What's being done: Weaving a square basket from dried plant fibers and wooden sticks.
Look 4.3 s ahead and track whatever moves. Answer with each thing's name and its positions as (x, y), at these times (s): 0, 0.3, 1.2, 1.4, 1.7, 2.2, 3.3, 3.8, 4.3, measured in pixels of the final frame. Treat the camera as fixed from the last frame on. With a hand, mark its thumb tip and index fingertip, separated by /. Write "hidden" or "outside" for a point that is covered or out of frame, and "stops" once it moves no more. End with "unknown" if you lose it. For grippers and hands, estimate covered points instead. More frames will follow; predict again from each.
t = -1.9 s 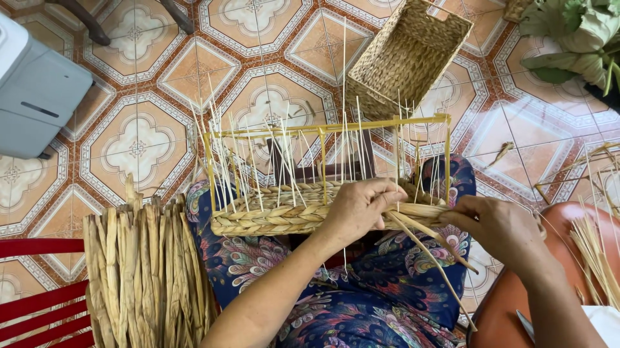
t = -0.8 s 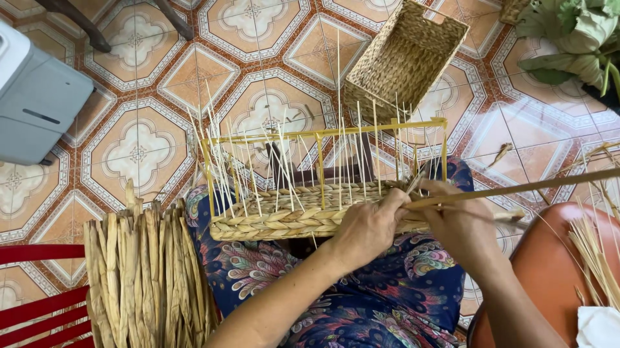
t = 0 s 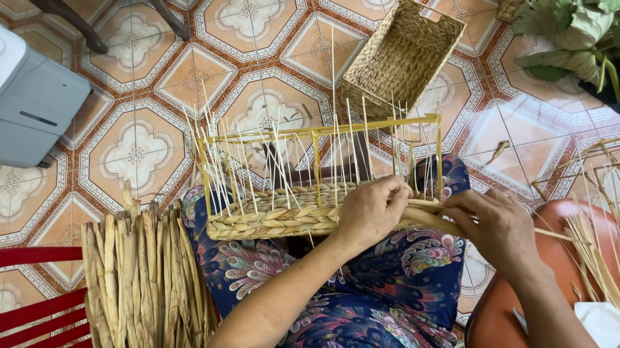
left hand: (408, 194)/(407, 200) (402, 192)/(393, 184) (427, 214)/(424, 211) (418, 200)/(408, 203) (410, 198)/(406, 196) (424, 194)/(431, 198) (435, 204)/(420, 209) (431, 199)/(426, 198) (424, 201)/(422, 203)
right hand: (448, 212)/(450, 205) (460, 211)/(459, 200) (487, 218)/(485, 198) (451, 208)/(446, 197) (449, 182)/(444, 184) (458, 207)/(461, 202) (452, 199)/(453, 190) (441, 191)/(434, 166) (458, 195)/(453, 189)

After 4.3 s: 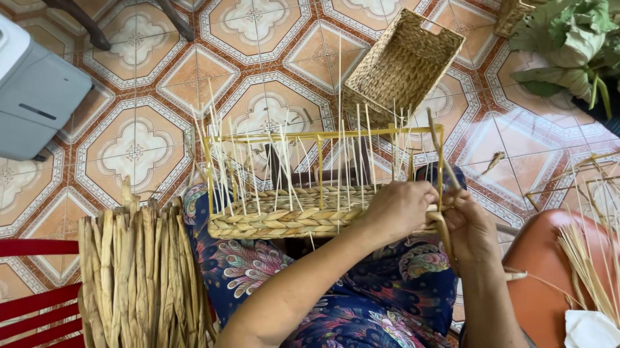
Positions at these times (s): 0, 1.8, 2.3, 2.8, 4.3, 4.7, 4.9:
partly woven basket with yellow frame and sticks: (323, 188) hidden (301, 196) (318, 188) stops
dried plant fiber strand: hidden (25, 203) (397, 229) (464, 229) (468, 228) (459, 221) (470, 210)
left hand: (425, 203)/(423, 205) (46, 229)/(65, 219) (362, 247)/(361, 218) (435, 214)/(429, 211) (426, 197)/(425, 209) (426, 199)/(426, 210) (432, 199)/(429, 211)

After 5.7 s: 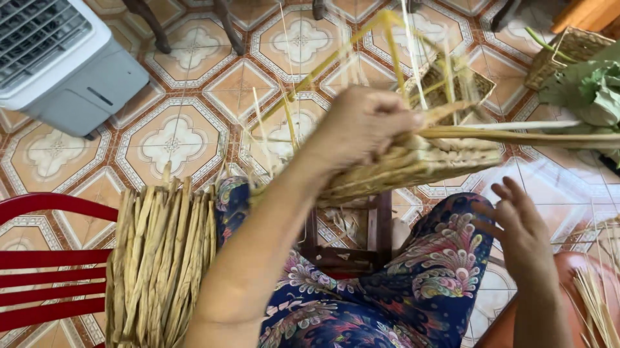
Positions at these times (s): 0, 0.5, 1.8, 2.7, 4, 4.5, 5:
partly woven basket with yellow frame and sticks: (373, 130) (371, 216) (335, 232) (348, 226) (339, 229) (345, 225) (345, 227)
dried plant fiber strand: (513, 138) (327, 313) (280, 337) (288, 332) (352, 274) (336, 312) (302, 293)
left hand: (419, 122)/(407, 142) (273, 247)/(264, 258) (277, 255)/(274, 253) (268, 249)/(269, 244) (288, 258)/(293, 255) (290, 254)/(301, 236) (297, 258)/(299, 258)
right hand: (498, 203)/(500, 183) (464, 278)/(450, 247) (287, 286)/(280, 281) (317, 309)/(316, 269) (315, 322)/(312, 303) (341, 279)/(332, 267) (329, 308)/(321, 296)

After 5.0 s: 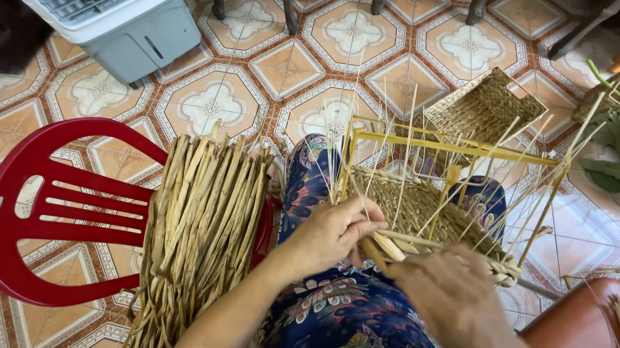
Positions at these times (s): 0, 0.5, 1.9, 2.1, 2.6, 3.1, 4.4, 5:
dried plant fiber strand: (378, 261) (447, 251) hidden hidden hidden hidden hidden hidden
left hand: (379, 227)/(379, 229) (375, 236)/(375, 231) (397, 225)/(392, 220) (396, 220)/(394, 221) (398, 232)/(400, 238) (396, 232)/(399, 237) (404, 233)/(415, 233) (394, 222)/(392, 217)
right hand: (402, 279)/(399, 267) (410, 233)/(408, 209) (397, 284)/(406, 240) (425, 295)/(418, 254) (437, 307)/(449, 250) (420, 308)/(426, 266) (445, 267)/(457, 246) (464, 285)/(470, 263)

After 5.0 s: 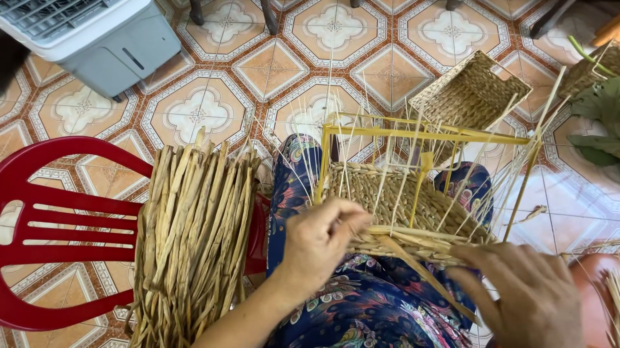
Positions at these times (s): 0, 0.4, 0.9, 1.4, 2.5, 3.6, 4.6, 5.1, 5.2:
dried plant fiber strand: hidden hidden hidden hidden hidden hidden (336, 249) (427, 262) (449, 265)
left hand: (374, 218)/(372, 213) (401, 243)/(400, 233) (395, 231)/(389, 226) (401, 223)/(400, 228) (230, 240)/(224, 208) (258, 224)/(238, 213) (305, 261)/(315, 262) (403, 242)/(404, 225) (411, 235)/(406, 219)
right hand: (449, 274)/(454, 252) (435, 243)/(435, 230) (433, 226)/(425, 204) (443, 237)/(445, 223) (472, 246)/(474, 237) (476, 256)/(475, 244) (437, 291)/(435, 248) unknown

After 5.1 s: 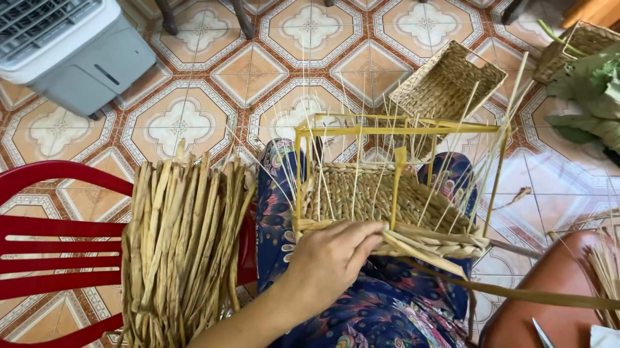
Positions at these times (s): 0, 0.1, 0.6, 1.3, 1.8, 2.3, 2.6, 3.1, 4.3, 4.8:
dried plant fiber strand: (407, 258) (428, 259) (554, 267) (544, 261) (542, 263) (543, 261) (545, 261) (535, 256) (452, 234) (443, 247)
left hand: (379, 242)/(380, 224) (389, 233)/(383, 216) (393, 258)/(404, 247) (381, 220)/(381, 214) (376, 214)/(380, 203) (380, 211)/(379, 204) (380, 210)/(381, 203) (391, 240)/(397, 216) (412, 235)/(409, 233) (420, 231)/(424, 226)

